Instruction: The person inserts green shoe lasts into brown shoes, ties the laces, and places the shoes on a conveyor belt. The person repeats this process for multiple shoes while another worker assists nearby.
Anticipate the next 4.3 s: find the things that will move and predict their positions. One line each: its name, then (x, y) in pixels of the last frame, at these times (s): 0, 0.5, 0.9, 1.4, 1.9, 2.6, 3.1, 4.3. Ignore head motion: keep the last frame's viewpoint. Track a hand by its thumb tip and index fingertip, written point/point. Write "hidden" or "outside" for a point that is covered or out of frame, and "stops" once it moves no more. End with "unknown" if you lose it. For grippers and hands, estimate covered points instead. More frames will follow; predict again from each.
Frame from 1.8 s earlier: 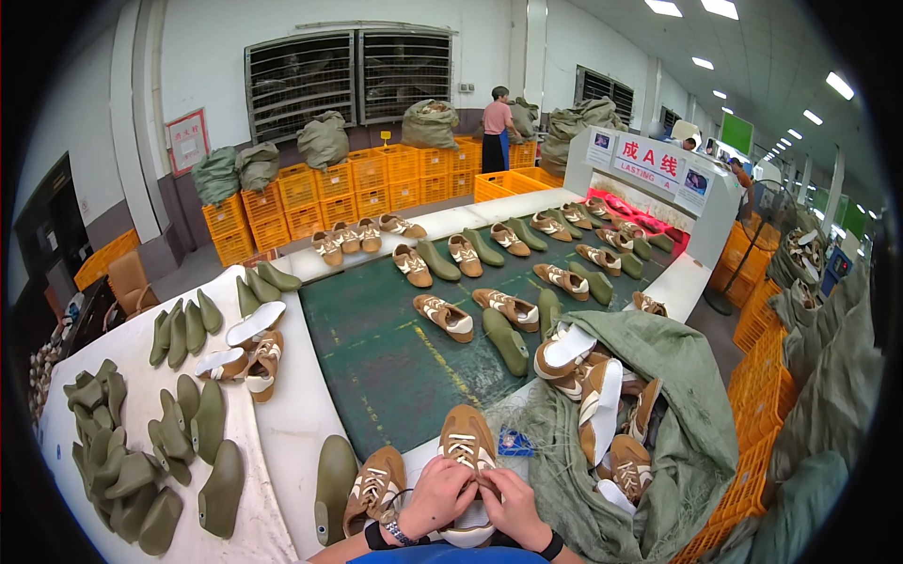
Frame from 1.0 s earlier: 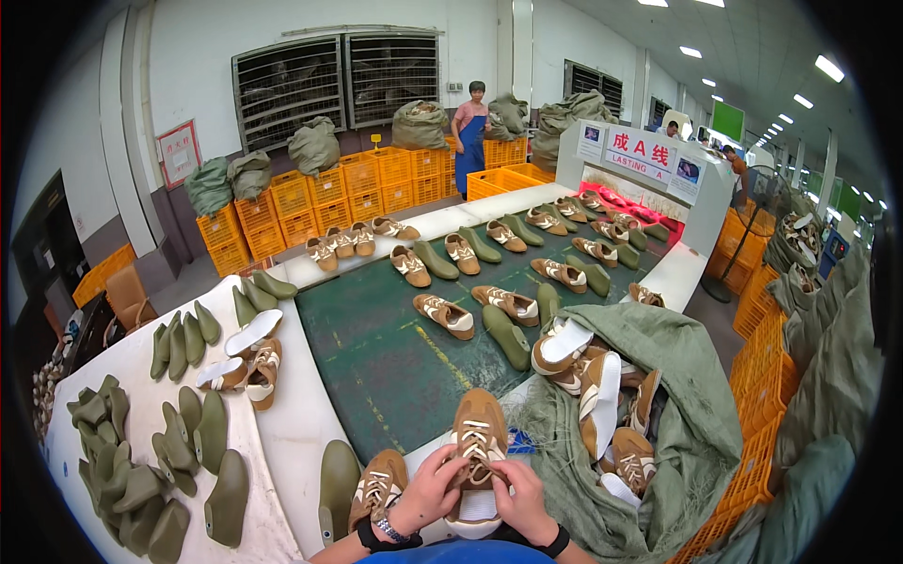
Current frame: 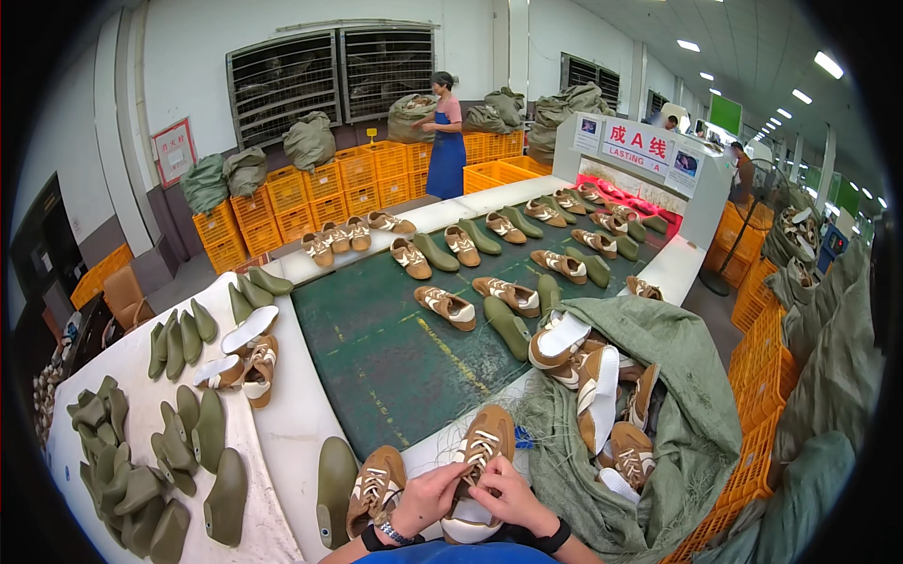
brown sneaker with white stripes: (480, 465) (460, 463) (442, 463) (450, 472) (438, 476) (446, 476) (452, 481) (446, 393)
left hand: (461, 481)/(466, 469) (454, 479)/(453, 470) (440, 477)/(440, 468) (446, 499)/(451, 467) (446, 487)/(441, 457) (437, 498)/(444, 482) (443, 496)/(446, 487) (294, 534)/(282, 524)
right hand: (470, 494)/(480, 492) (462, 496)/(463, 480) (456, 517)/(455, 504) (447, 539)/(445, 519) (438, 537)/(442, 518) (436, 527)/(445, 511) (441, 531)/(452, 518) (460, 409)/(456, 393)

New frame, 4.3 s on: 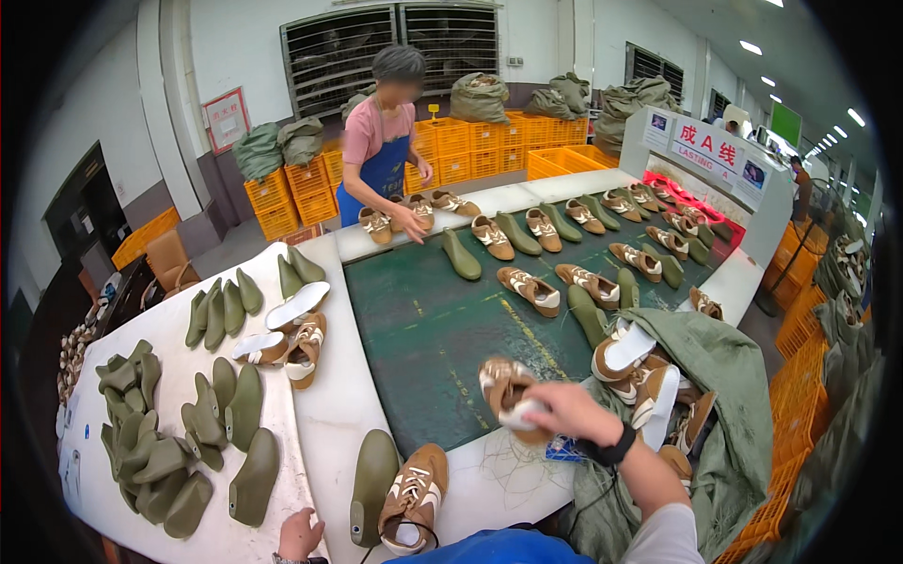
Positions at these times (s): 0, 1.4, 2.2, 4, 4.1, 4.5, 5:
brown sneaker with white stripes: (514, 398) (446, 336) stops
green shoe last: (254, 478) (281, 480) (504, 325) (524, 308) (525, 308) (538, 317) (538, 317)
brown sneaker with white stripes: (624, 351) (624, 351) (624, 351) (624, 351) (624, 351) (625, 362) (631, 376)
left hand: (325, 524)/(313, 512) (279, 491)/(278, 503) (377, 477)/(378, 464) (359, 482)/(356, 479) (360, 482)/(357, 478) (362, 480)/(361, 474) (369, 487)/(370, 473)
right hand: (529, 418)/(527, 401) (449, 441)/(441, 433) (520, 338)/(503, 342) (543, 342)/(544, 340) (542, 341)/(543, 339) (586, 373)/(596, 364) (605, 404)/(623, 374)

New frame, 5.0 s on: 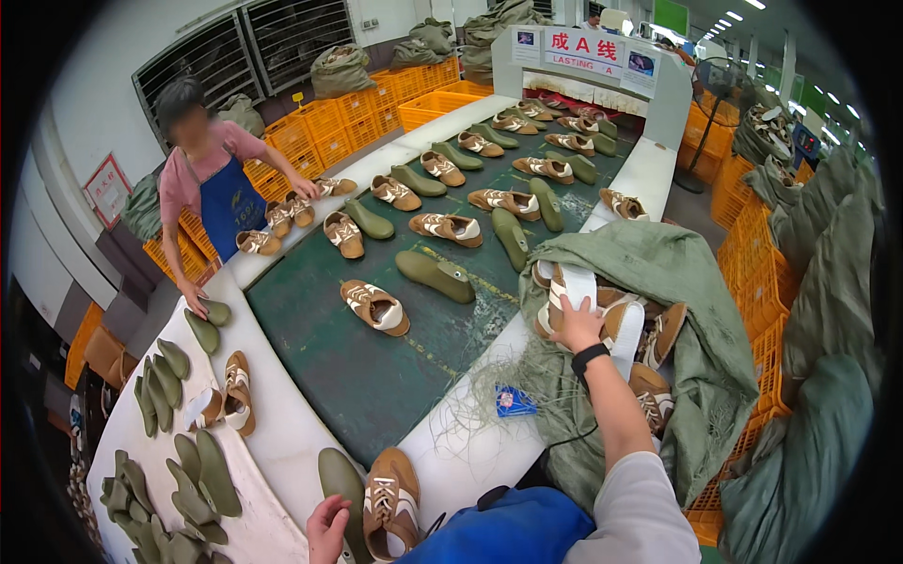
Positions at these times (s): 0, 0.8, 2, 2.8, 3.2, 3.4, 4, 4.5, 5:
brown sneaker with white stripes: (567, 299) (323, 483) (203, 254) stops
brown sneaker with white stripes: (622, 336) (622, 336) (661, 271) (409, 406) (403, 397) (396, 397) (203, 365) stops
brown sneaker with white stripes: hidden (593, 314) (593, 314) (593, 314) (593, 314) (593, 314) (593, 314) (608, 309) (464, 374)
left hand: (346, 512)/(341, 496) (362, 464)/(344, 430) (392, 481)/(392, 459) (330, 437)/(302, 412) (418, 452)/(335, 414) (401, 446)/(332, 414) (288, 456)/(284, 447) (361, 492)/(355, 473) (409, 468)/(387, 439)
right hand: (553, 333)/(561, 295) (471, 470)/(456, 440) (685, 264)/(700, 242) (487, 427)/(483, 369) (465, 414)/(456, 396) (459, 423)/(449, 407) (641, 313)/(641, 301) (569, 318)/(572, 299) (496, 411)/(492, 403)

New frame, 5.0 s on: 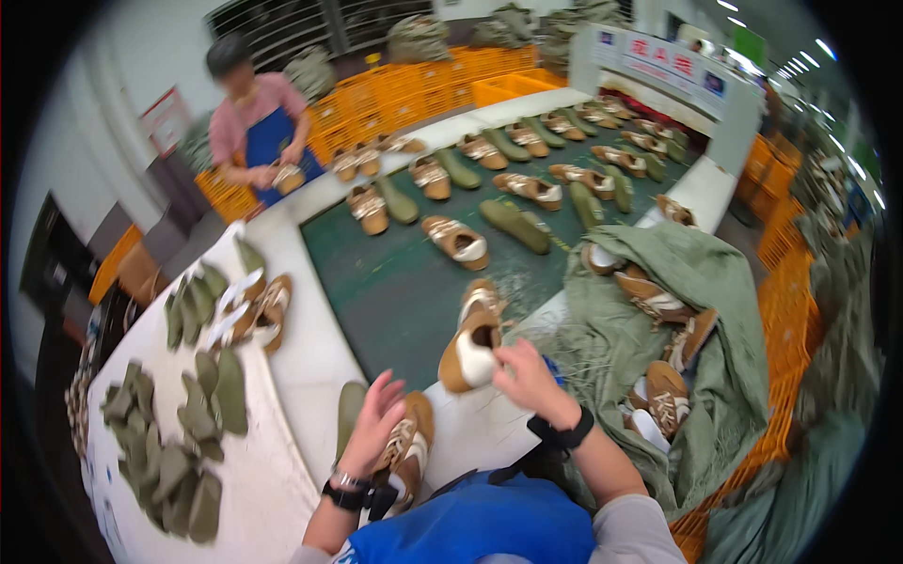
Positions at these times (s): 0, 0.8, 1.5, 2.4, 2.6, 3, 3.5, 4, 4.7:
green shoe last: (351, 420) (351, 420) (351, 420) (351, 420) (351, 420) (359, 436) (356, 439) (340, 447) (466, 284)
brown sneaker with white stripes: (474, 336) (405, 375) (416, 413) (374, 384) (403, 362) (407, 294) (408, 271) (415, 266) (415, 266)
left hand: (405, 408)/(393, 380) (402, 419)/(389, 393) (380, 403)/(368, 378) (378, 402)/(362, 370) (364, 431)/(350, 407) (368, 486)/(341, 469) (367, 486)/(340, 473) (330, 473)/(331, 468) (379, 442)/(380, 429)
right hand: (494, 375)/(492, 368) (430, 413)/(411, 385) (444, 435)/(423, 435) (419, 456)/(414, 435) (436, 401)/(436, 385) (420, 315)/(425, 300) (428, 301)/(426, 289) (400, 401)/(393, 393) (472, 273)/(459, 284)

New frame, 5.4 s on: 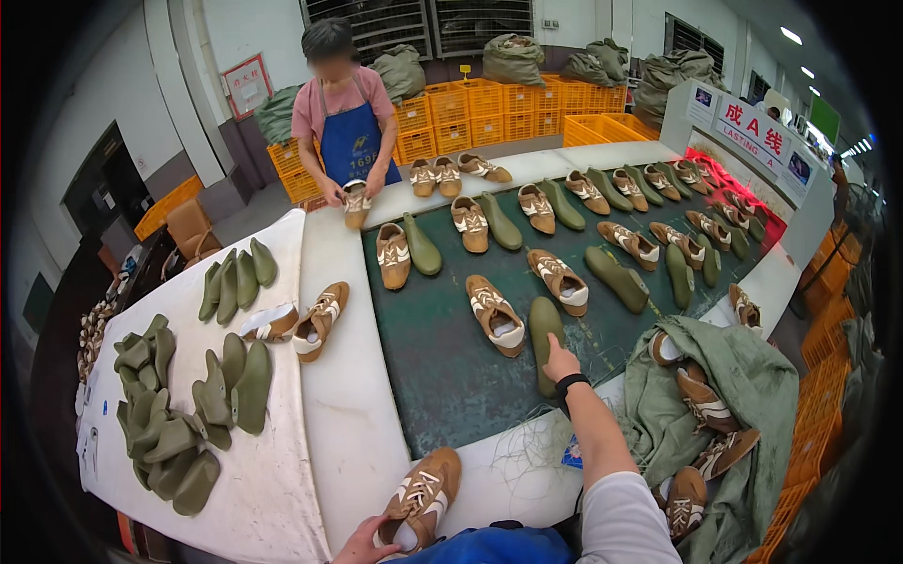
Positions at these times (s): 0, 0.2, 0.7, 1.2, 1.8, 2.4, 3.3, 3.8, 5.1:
brown sneaker with white stripes: (419, 501) (420, 499) (419, 499) (418, 379) (349, 460) (349, 460) (337, 463) (383, 436) (452, 453)
green shoe last: (546, 344) (547, 343) (552, 343) (584, 331) stops
green shoe last: (251, 386) (251, 386) (251, 386) (251, 386) (251, 386) (275, 409) (483, 339) (510, 335) (510, 335)
left hand: (401, 547)/(391, 516) (399, 541)/(386, 516) (388, 533)/(382, 522) (395, 425)/(394, 416) (271, 435)/(254, 424) (273, 428)/(281, 425) (358, 520)/(341, 502) (391, 500)/(379, 489) (425, 479)/(425, 466)
right hand: (550, 363)/(551, 336) (561, 363)/(557, 334) (562, 369)/(570, 334) (561, 406)/(560, 379) (476, 497)/(467, 483) (423, 505)/(419, 490) (496, 378)/(498, 345) (441, 459)/(445, 431) (454, 482)/(446, 466)

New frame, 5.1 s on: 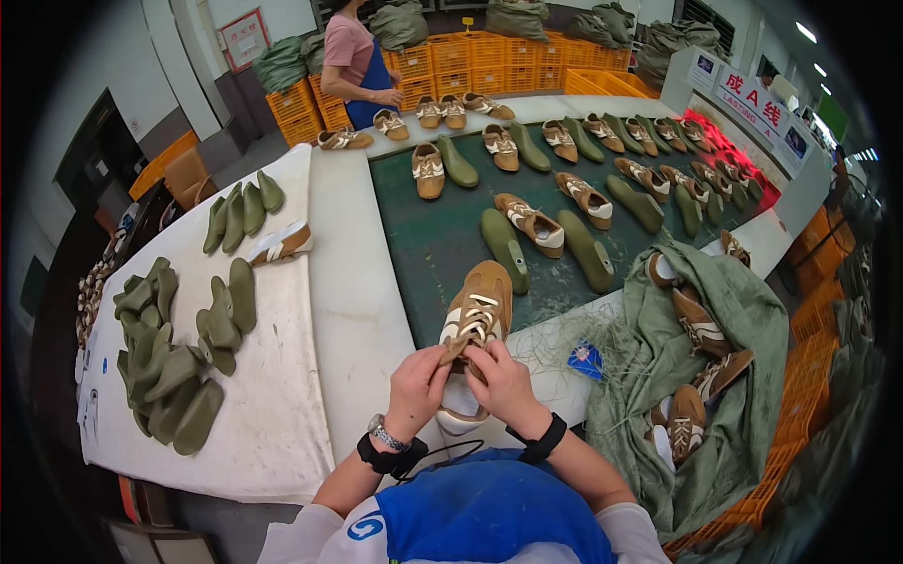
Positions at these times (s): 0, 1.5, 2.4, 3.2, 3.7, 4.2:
brown sneaker with white stripes: (473, 338) (458, 281) (469, 225) stops
brown sneaker with white stripes: (686, 422) (686, 422) (664, 417) (561, 367) (567, 349) (455, 357)
left hand: (446, 364)/(446, 350) (458, 316)/(448, 301) (468, 372)/(476, 354) (523, 390)/(527, 350) (272, 353)/(280, 358) (404, 405)/(390, 368)
right hand: (475, 369)/(468, 349) (584, 378)/(591, 354) (656, 422)/(667, 414) (617, 339)/(605, 330) (612, 318)/(603, 313) (495, 304)/(481, 303)

